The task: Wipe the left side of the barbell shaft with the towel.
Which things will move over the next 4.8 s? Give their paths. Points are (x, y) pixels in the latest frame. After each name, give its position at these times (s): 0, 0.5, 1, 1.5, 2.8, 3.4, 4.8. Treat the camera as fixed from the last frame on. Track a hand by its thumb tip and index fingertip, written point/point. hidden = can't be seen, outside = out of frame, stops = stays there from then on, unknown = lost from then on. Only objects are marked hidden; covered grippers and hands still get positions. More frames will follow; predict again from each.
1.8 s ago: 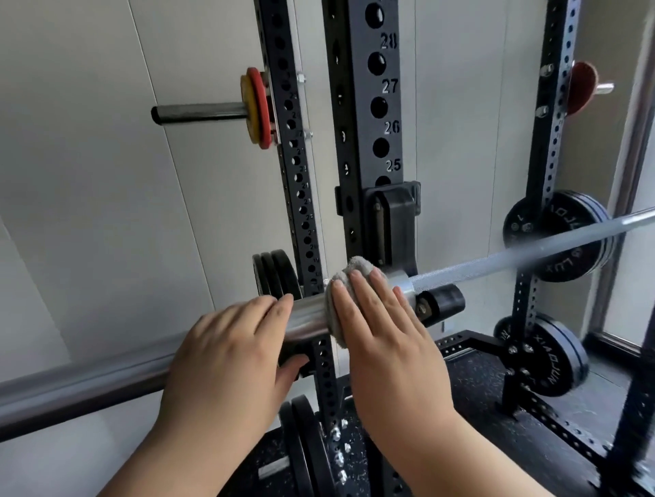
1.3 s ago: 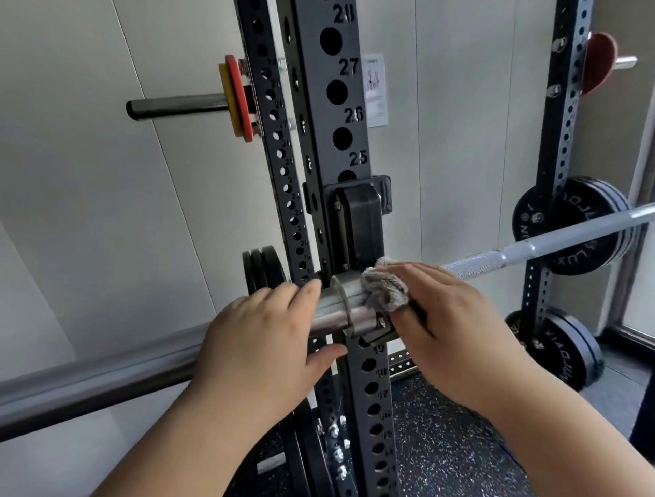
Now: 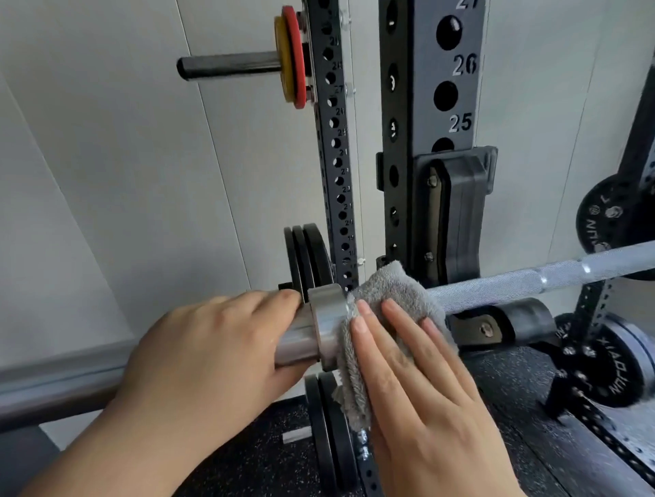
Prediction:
gray towel: (384, 307) (331, 360) (329, 350) (371, 359) (356, 382) (361, 353) (364, 376)
silver barbell: (471, 294) (432, 301) (423, 303) (431, 300) (433, 311) (440, 308) (430, 307)
left hand: (307, 361)/(282, 323) (273, 368)/(256, 335) (273, 366)/(252, 340) (274, 365)/(250, 337) (337, 374)/(318, 285) (342, 367)/(312, 294) (335, 368)/(308, 304)
right hand: (367, 383)/(358, 318) (321, 402)/(338, 317) (307, 368)/(328, 303) (382, 372)/(380, 312) (369, 388)/(339, 330) (392, 379)/(365, 305) (368, 371)/(353, 308)

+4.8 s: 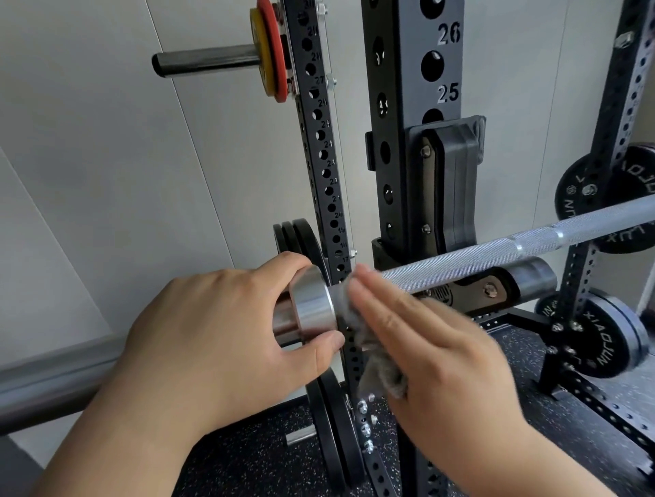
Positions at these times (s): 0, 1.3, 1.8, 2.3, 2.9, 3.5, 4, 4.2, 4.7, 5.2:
gray towel: (372, 348) (362, 372) (398, 337) (379, 341) (396, 329) (393, 325) (374, 354) (403, 330) (434, 332) (393, 344)
silver barbell: (435, 271) (423, 274) (439, 268) (439, 268) (449, 265) (463, 264) (449, 268) (461, 264) (468, 260) (456, 265)
left hand: (345, 338)/(310, 281) (342, 339)/(303, 285) (342, 338)/(302, 292) (336, 349)/(298, 291) (358, 330)/(302, 280) (323, 283)/(315, 272) (342, 302)/(342, 253) (381, 293)/(348, 301) (347, 308)/(346, 287) (380, 281)/(355, 292)
right hand: (376, 345)/(356, 281) (366, 361)/(339, 296) (405, 324)/(392, 278) (386, 327)/(374, 279) (398, 327)/(384, 272) (402, 322)/(392, 269) (382, 341)/(375, 288) (415, 323)/(408, 269) (431, 322)/(435, 275) (396, 334)/(390, 289)

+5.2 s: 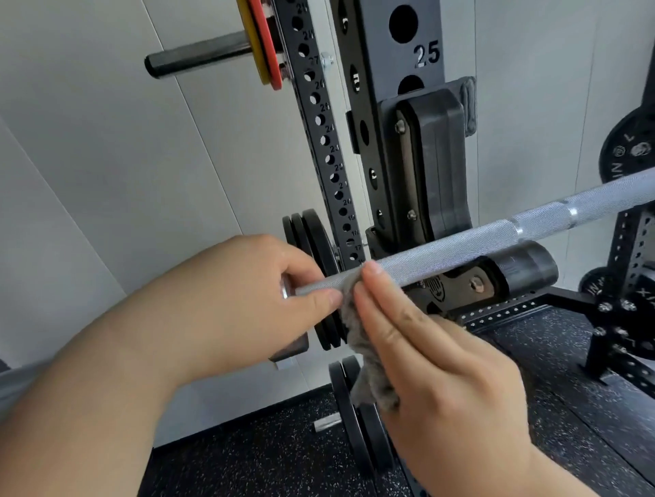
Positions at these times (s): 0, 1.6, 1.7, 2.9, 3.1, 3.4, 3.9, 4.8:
gray towel: (366, 348) (386, 322) (371, 321) (337, 353) (331, 359) (354, 350) (414, 304) (413, 314)
silver barbell: (435, 257) (428, 253) (433, 252) (424, 252) (411, 263) (416, 261) (456, 248) (458, 248)
left hand: (346, 281)/(327, 292) (327, 339)/(313, 278) (326, 343)/(311, 277) (329, 362)/(308, 280) (332, 353)/(309, 285) (331, 335)/(304, 287) (338, 331)/(307, 299) (348, 288)/(317, 310)
right hand: (373, 337)/(361, 288) (372, 325)/(363, 262) (361, 326)/(345, 272) unknown

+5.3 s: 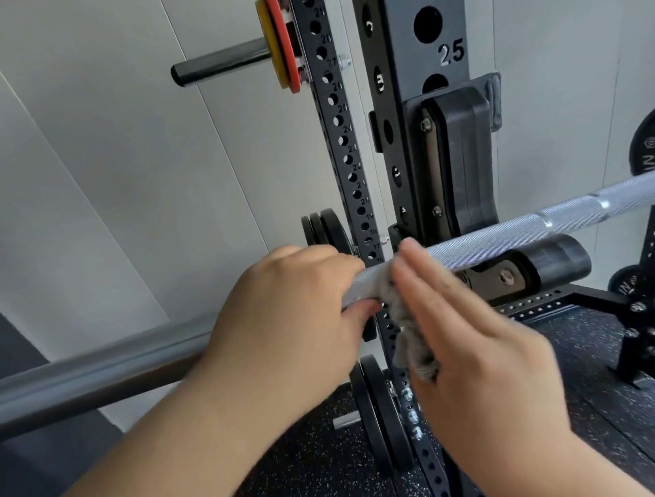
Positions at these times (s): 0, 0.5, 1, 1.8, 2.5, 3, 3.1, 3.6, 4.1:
gray towel: (407, 328) (412, 318) (358, 336) (422, 319) (447, 310) (450, 310) (442, 306) (361, 345) (433, 305)
silver barbell: (466, 249) (475, 242) (445, 253) (469, 247) (483, 241) (487, 239) (486, 240) (460, 251) (479, 239)
left hand: (376, 299)/(360, 294) (359, 301)/(346, 303) (355, 338)/(364, 255) (370, 278)/(374, 291) (382, 281)/(368, 293) (359, 308)/(353, 284) (378, 308)/(366, 300) (351, 307)/(343, 298) (389, 298)/(387, 283)
right hand: (410, 325)/(392, 266) (406, 322)/(394, 262) (344, 337)/(320, 287) (432, 315)/(410, 265) (454, 309)/(434, 255) (457, 300)/(443, 253) (457, 295)/(442, 251) (348, 341)/(330, 292) (434, 302)/(410, 247)

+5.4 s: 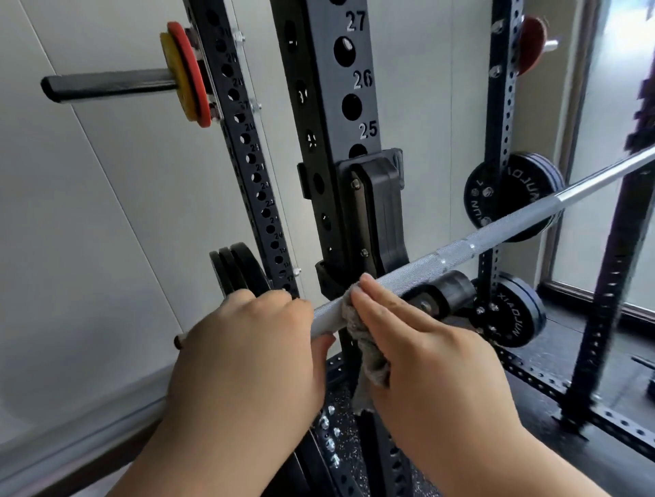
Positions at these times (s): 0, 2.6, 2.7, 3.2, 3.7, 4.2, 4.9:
gray towel: (365, 346) (484, 279) (485, 279) (487, 276) (462, 321) (483, 283) (485, 283)
silver barbell: (399, 279) (416, 272) (411, 275) (424, 268) (430, 268) (434, 264) (415, 269)
left hand: (329, 341)/(296, 355) (377, 308)/(364, 307) (382, 306)/(369, 306) (392, 293)/(367, 302) (411, 282)/(386, 290) (401, 281)/(392, 309) (380, 304)/(365, 300)
right hand: (373, 360)/(357, 291) (467, 283)/(461, 244) unknown

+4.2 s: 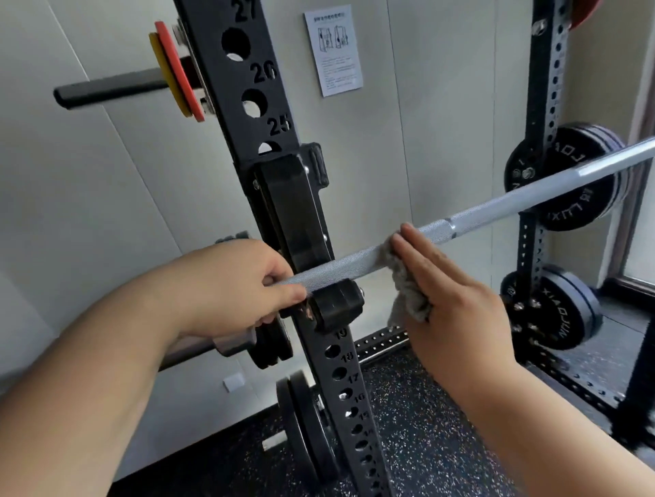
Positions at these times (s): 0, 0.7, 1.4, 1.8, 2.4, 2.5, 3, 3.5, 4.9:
gray towel: (406, 290) (399, 291) (374, 321) (393, 307) (380, 319) (395, 296) (387, 289) (403, 286) (418, 272)
left hand: (307, 286)/(286, 314) (286, 307)/(272, 302) (310, 296)/(284, 320) (290, 303)/(284, 286) (260, 287)/(267, 280) (260, 295)/(269, 279) (304, 298)/(290, 310) (271, 317)/(275, 297) (259, 315)/(278, 311)
right hand: (411, 288)/(397, 239) (392, 293)/(373, 247) (383, 312)/(357, 258) (391, 294)/(363, 251) (391, 306)/(359, 263) (397, 291)/(378, 245) (388, 299)/(369, 242) (409, 277)/(387, 237) (428, 253)/(412, 232)

